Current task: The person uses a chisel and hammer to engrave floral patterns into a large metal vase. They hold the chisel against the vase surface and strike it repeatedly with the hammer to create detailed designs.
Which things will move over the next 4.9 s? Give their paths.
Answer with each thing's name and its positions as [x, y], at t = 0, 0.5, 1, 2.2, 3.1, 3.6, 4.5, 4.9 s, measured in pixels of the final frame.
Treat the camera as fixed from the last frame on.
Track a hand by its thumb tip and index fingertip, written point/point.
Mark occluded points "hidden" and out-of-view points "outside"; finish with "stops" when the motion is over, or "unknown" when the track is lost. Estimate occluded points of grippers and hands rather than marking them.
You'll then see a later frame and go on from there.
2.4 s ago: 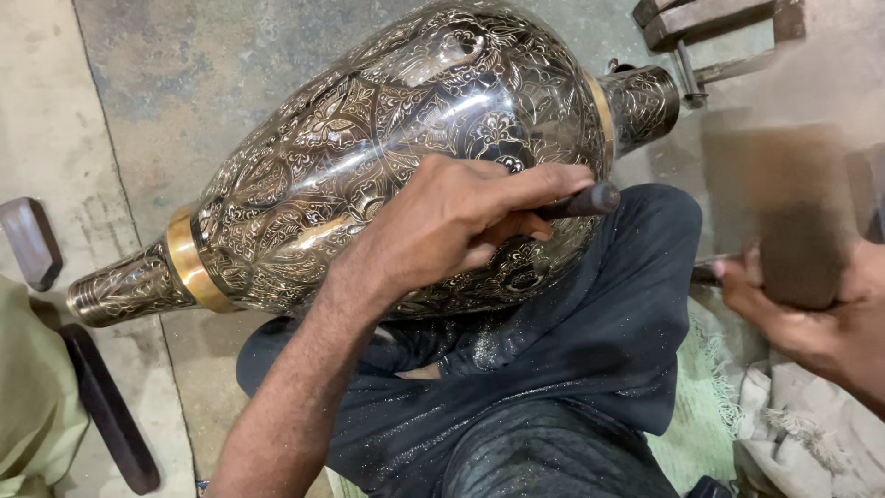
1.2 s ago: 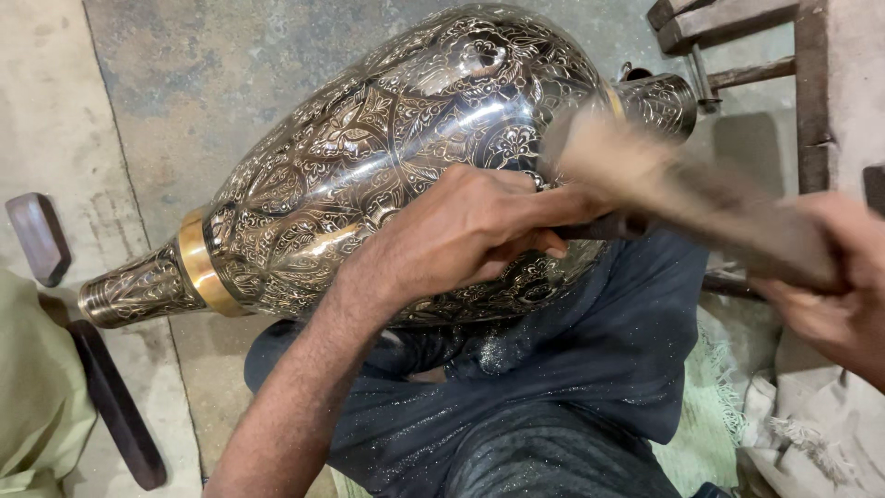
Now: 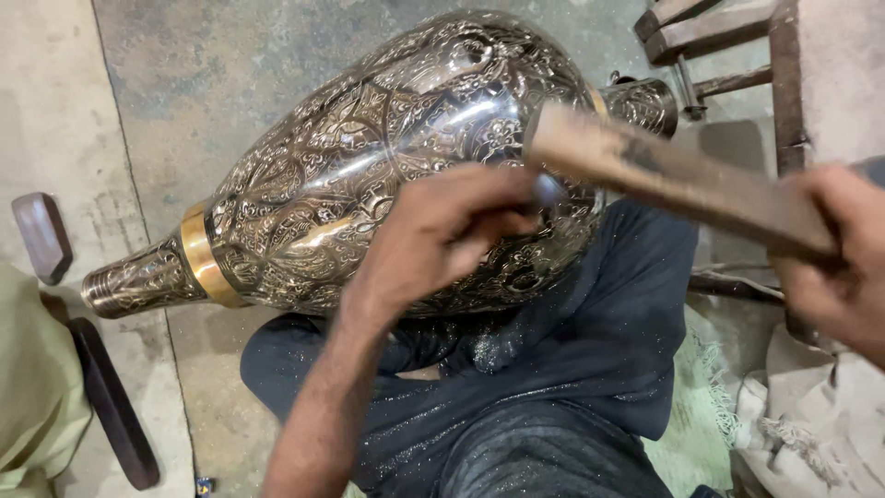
dark steel chisel: [536, 192] [512, 183] [505, 188] hidden hidden hidden [503, 201] [442, 209]
flat wooden mallet stick: [678, 180] [661, 143] [639, 150] [553, 178] [556, 175] [568, 175] [649, 103] [607, 143]
left hand: [518, 219]/[536, 190] [506, 216]/[521, 164] [514, 210]/[510, 155] [512, 212]/[507, 188] [514, 212]/[516, 198] [509, 214]/[519, 206] [500, 215]/[516, 194] [477, 213]/[451, 187]
right hand: [764, 245]/[768, 204] [758, 206]/[759, 168] [754, 164]/[749, 126] [731, 189]/[709, 146] [720, 189]/[711, 148] [722, 178]/[715, 158] [728, 168]/[729, 127] [769, 177]/[751, 131]

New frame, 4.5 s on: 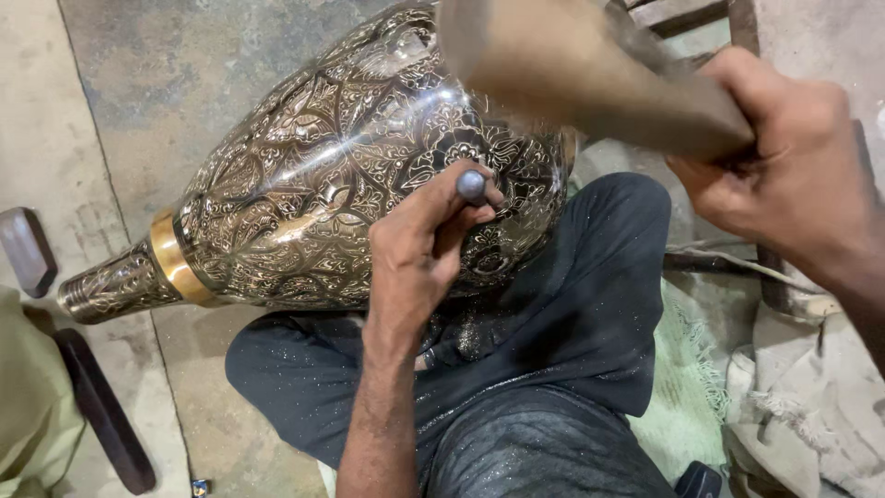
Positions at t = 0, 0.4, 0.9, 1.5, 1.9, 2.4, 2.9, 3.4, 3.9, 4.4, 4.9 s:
dark steel chisel: [470, 188] [409, 199] [438, 203] [439, 258] [462, 212] [456, 263] hidden hidden hidden [449, 273] [455, 235]
flat wooden mallet stick: [602, 80] [566, 124] [548, 98] [388, 224] [508, 110] [434, 196] [503, 220] [526, 183] [482, 201] [422, 228] [502, 182]
left hand: [470, 203]/[480, 179] [445, 202]/[415, 177] [464, 203]/[438, 175] [460, 212]/[443, 215] [485, 203]/[450, 178] [457, 217]/[454, 228] [455, 238]/[464, 237] [454, 234]/[458, 230] [461, 231]/[461, 236] [460, 225]/[470, 231] [476, 217]/[478, 203]
right hand: [683, 139]/[678, 97] [725, 145]/[701, 100] [708, 80]/[677, 51] [625, 121]/[586, 82] [673, 87]/[656, 65] [575, 108]/[574, 72] [601, 107]/[623, 81] [685, 158]/[654, 101] [665, 132]/[639, 78] [672, 138]/[636, 87] [664, 114]/[663, 95]

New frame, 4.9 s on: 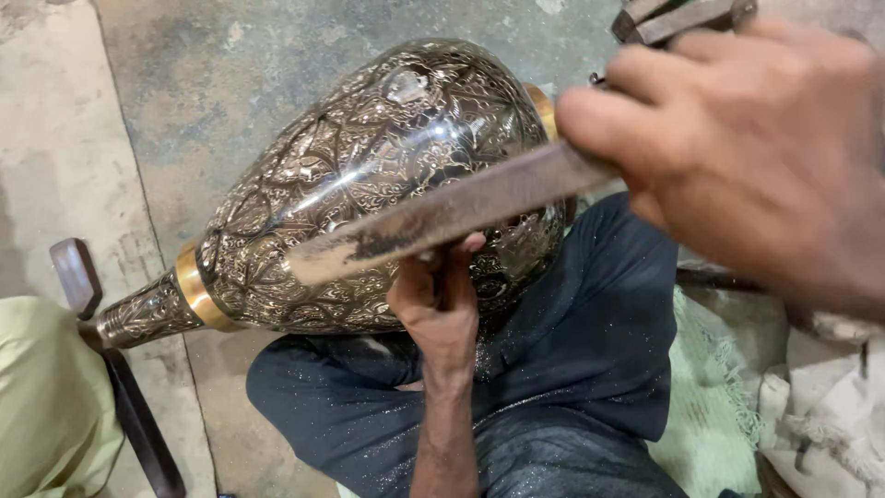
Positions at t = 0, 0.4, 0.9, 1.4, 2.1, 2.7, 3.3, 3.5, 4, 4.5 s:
dark steel chisel: [431, 257] [433, 234] [435, 201] [481, 216] [488, 201] [493, 202] [497, 203] [503, 201] [507, 201] hidden
flat wooden mallet stick: [456, 212] [487, 203] [564, 135] [585, 178] [494, 145] [528, 177] [505, 130] [611, 135] [563, 131] [530, 191]
left hand: [453, 238]/[451, 226] [446, 245]/[447, 228] [453, 214]/[439, 182] [478, 231]/[489, 186] [481, 218]/[501, 191] [475, 212]/[496, 180] [485, 219]/[500, 196] [482, 223]/[507, 193] [485, 224]/[505, 196] [488, 222]/[508, 202]
right hand: [609, 141]/[604, 124] [624, 146]/[622, 118] [675, 175]/[678, 158] [679, 217]/[692, 201] [655, 194]/[662, 170] [674, 194]/[676, 180] [655, 186]/[660, 167] [663, 208]/[669, 179] [660, 209]/[672, 186] [661, 227]/[663, 195]

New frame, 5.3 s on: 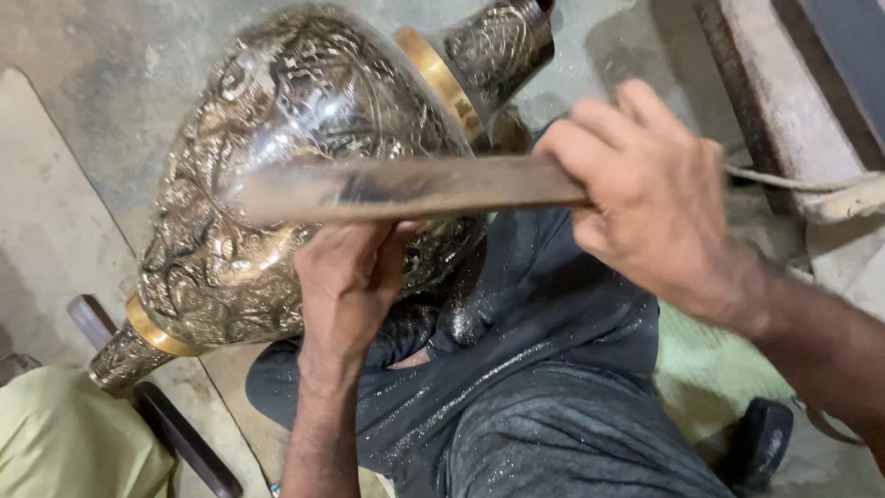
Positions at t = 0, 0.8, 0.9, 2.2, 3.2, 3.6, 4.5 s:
dark steel chisel: hidden [426, 149] [426, 152] [436, 162] [433, 166] [439, 170] [441, 165]
flat wooden mallet stick: [418, 188] [556, 143] [547, 161] [562, 113] [537, 128] [565, 142] [592, 111]
left hand: [397, 222]/[402, 209] [418, 186]/[423, 131] [419, 186]/[426, 131] [420, 199]/[426, 146] [424, 191]/[430, 141] [430, 205]/[434, 160] [422, 199]/[430, 146]
right hand: [575, 171]/[557, 152] [580, 228]/[579, 203] [591, 226]/[593, 194] [617, 183]/[628, 153] [607, 172]/[626, 155] [601, 180]/[625, 169] [598, 168]/[617, 155]

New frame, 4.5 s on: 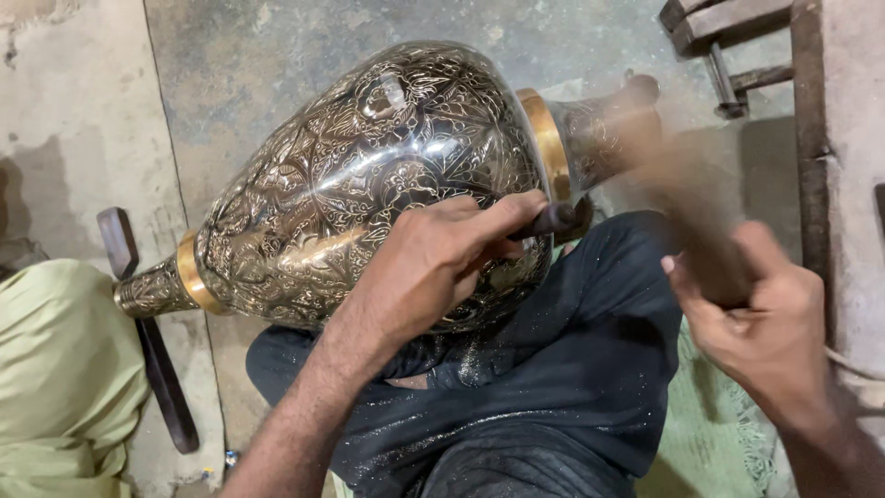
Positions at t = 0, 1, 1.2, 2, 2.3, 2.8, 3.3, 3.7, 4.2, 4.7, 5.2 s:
dark steel chisel: [542, 221] [542, 215] [545, 219] [544, 226] [545, 221] [543, 229] [540, 223] [538, 218] [537, 219] [530, 225] [522, 220]
flat wooden mallet stick: [684, 214] [797, 169] [753, 181] [799, 187] [747, 194] [664, 224] [805, 173] [645, 197] [739, 193] [755, 203] [695, 208]
left hand: [510, 243]/[540, 203] [515, 242]/[539, 202] [512, 249]/[535, 211] [512, 255]/[539, 213] [511, 246]/[539, 210] [499, 251]/[539, 213] [509, 250]/[534, 211] [508, 247]/[531, 208] [501, 245]/[534, 203] [493, 257]/[521, 217] [487, 249]/[515, 210]
right hand: [672, 266]/[694, 261] [678, 258]/[702, 255] [684, 260]/[714, 252] [684, 261]/[701, 253] [672, 258]/[691, 250] [677, 266]/[694, 257] [686, 262]/[699, 255] [681, 256]/[705, 239] [681, 253]/[697, 241] [692, 273]/[706, 251] [685, 247]/[702, 231]

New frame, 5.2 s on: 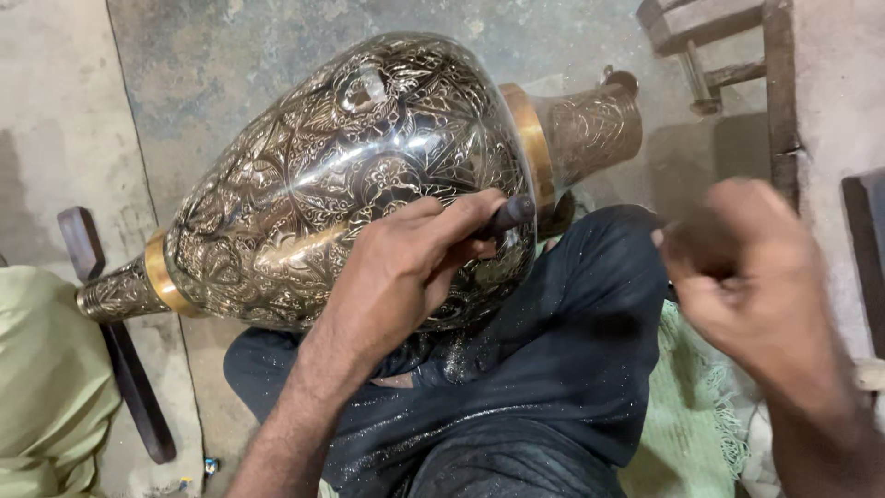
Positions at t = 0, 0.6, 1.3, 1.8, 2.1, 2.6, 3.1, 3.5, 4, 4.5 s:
dark steel chisel: [505, 216] [496, 213] [489, 221] [482, 205] [483, 215] [458, 165] [565, 260] [567, 276] [563, 277] [559, 287]
flat wooden mallet stick: [671, 201] [816, 179] [675, 173] [710, 177] [582, 188] [792, 205] [580, 283] [706, 320] [632, 298] [670, 305]
left hand: [470, 246]/[498, 206] [450, 245]/[490, 192] [469, 253]/[481, 207] [453, 238]/[476, 194] [459, 241]/[479, 214] [465, 213]/[471, 159] [536, 256]/[561, 255] [528, 263]/[581, 253] [525, 268]/[580, 248] [512, 285]/[573, 274]
right hand: [662, 239]/[678, 223] [668, 227]/[695, 206] [665, 261]/[683, 242] [661, 252]/[687, 233] [681, 258]/[694, 226] [686, 292]/[699, 246] [565, 352]/[572, 323] [573, 337]/[592, 326] [587, 332]/[609, 337] [568, 328]/[589, 337]

